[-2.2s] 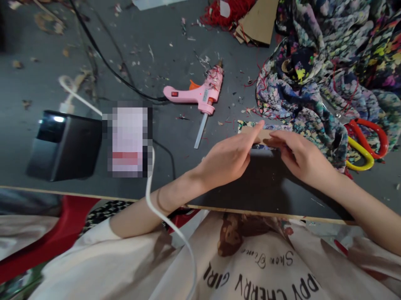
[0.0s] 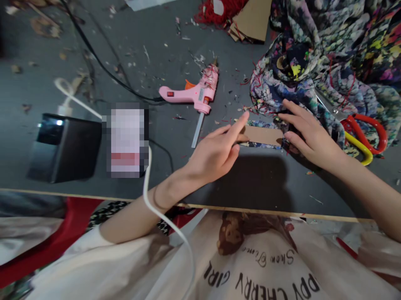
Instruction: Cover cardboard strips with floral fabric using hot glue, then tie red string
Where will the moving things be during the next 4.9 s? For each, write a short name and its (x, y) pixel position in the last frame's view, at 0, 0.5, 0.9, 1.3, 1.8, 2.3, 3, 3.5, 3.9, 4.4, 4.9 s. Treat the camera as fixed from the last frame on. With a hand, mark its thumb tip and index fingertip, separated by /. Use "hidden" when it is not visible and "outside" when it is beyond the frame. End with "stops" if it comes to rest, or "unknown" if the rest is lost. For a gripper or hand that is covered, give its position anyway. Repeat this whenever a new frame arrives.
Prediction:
left hand: (235, 144)/(248, 113) (232, 140)/(237, 113) (229, 143)/(243, 121) (247, 152)/(253, 139) (224, 122)/(237, 114) (240, 124)/(258, 116) (239, 132)/(269, 119) (233, 136)/(262, 115) (255, 160)/(262, 140) stops
right hand: (282, 136)/(272, 118) (279, 156)/(267, 147) (288, 153)/(279, 140) (276, 156)/(268, 145) (274, 153)/(269, 144) (267, 133)/(266, 137) (272, 136)/(274, 146) (280, 131)/(284, 142) (279, 152)/(266, 140) (293, 150)/(286, 142) (282, 140)/(280, 145)

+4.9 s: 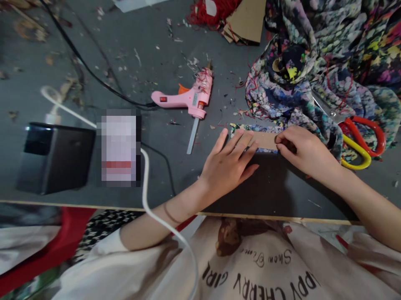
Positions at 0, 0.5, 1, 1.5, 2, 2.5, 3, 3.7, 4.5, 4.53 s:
left hand: (255, 164)/(261, 144) (255, 163)/(260, 144) (254, 161)/(259, 142) (253, 161)/(258, 143) (253, 160)/(258, 143) (253, 158)/(257, 143) (248, 162)/(251, 146) stops
right hand: (280, 143)/(278, 149) (293, 153)/(280, 144) (295, 154)/(282, 147) (298, 151)/(284, 144) (294, 154)/(284, 148) (284, 153)/(271, 145) (286, 155)/(272, 149) (291, 159)/(272, 148) (293, 155)/(277, 150) (292, 154)/(277, 150)

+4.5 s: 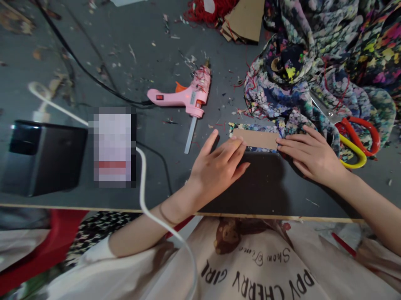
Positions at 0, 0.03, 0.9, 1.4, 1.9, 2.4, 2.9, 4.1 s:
right hand: (291, 154)/(275, 149) (291, 154)/(275, 149) (277, 143)/(277, 145) (276, 143)/(275, 143) (277, 143)/(274, 143) (277, 143)/(277, 143) (277, 141)/(277, 144) (280, 141)/(280, 142)

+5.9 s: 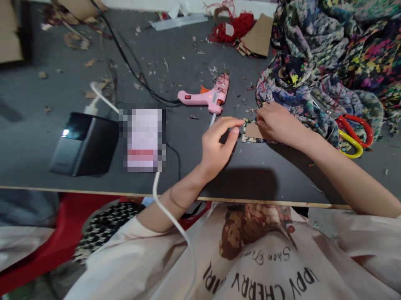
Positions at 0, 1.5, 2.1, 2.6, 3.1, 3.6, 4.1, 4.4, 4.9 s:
cardboard strip with floral fabric backing: (261, 131) (296, 121) (303, 116) (303, 113) (304, 113) (302, 115) stops
pink hot glue gun: (211, 97) (211, 97) (228, 97) (240, 138) (241, 143) (240, 144) (237, 142) (235, 137) (237, 144)
left hand: (237, 127)/(245, 126) (204, 104)/(212, 87) (238, 99)/(226, 93) (255, 139)/(247, 136) (247, 130)/(242, 138) (245, 130)/(238, 140) (241, 128)/(236, 138) (242, 126)/(233, 136) (241, 129)/(236, 140)
right hand: (260, 118)/(258, 121) (292, 118)/(295, 112) (302, 111)/(293, 116) (298, 115)/(295, 113) (298, 113)/(292, 110) (296, 115)/(291, 109) stops

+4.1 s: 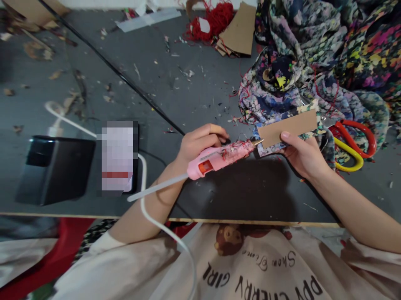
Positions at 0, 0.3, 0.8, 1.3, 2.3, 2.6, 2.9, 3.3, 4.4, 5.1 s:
pink hot glue gun: (217, 158) (214, 154) (218, 161) (213, 154) (217, 163) (216, 159) (213, 154) (213, 154) (201, 122) (192, 107)
left hand: (222, 142)/(217, 153) (221, 140)/(213, 152) (222, 143)/(218, 155) (221, 142)/(215, 150) (222, 144)/(217, 157) (221, 142)/(216, 155) (220, 140)/(212, 152) (221, 145)/(213, 151) (205, 119)/(197, 117) (236, 140)/(238, 137)
right hand: (280, 132)/(279, 117) (280, 132)/(278, 115) (281, 132)/(279, 117) (280, 131)/(279, 118) (283, 128)/(281, 115) (281, 132)/(280, 117) (280, 133)/(278, 118) (280, 132)/(278, 118) (282, 131)/(281, 112) (281, 137)/(276, 126)

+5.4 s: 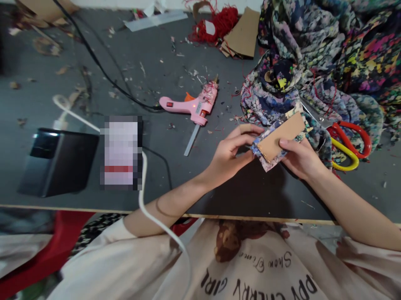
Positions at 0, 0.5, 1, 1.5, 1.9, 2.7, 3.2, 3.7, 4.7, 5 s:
left hand: (263, 152)/(262, 151) (256, 152)/(251, 154) (257, 152)/(249, 155) (255, 150)/(246, 156) (257, 149)/(244, 155) (256, 149)/(246, 156) (254, 145)/(244, 153) (255, 145)/(245, 151) (256, 149)/(247, 153) (256, 149)/(246, 153)
right hand: (277, 140)/(272, 132) (274, 139)/(271, 130) (275, 141)/(273, 131) (274, 145)/(269, 139) (273, 145)/(274, 142) (273, 143)/(269, 136) (272, 144)/(269, 138) stops

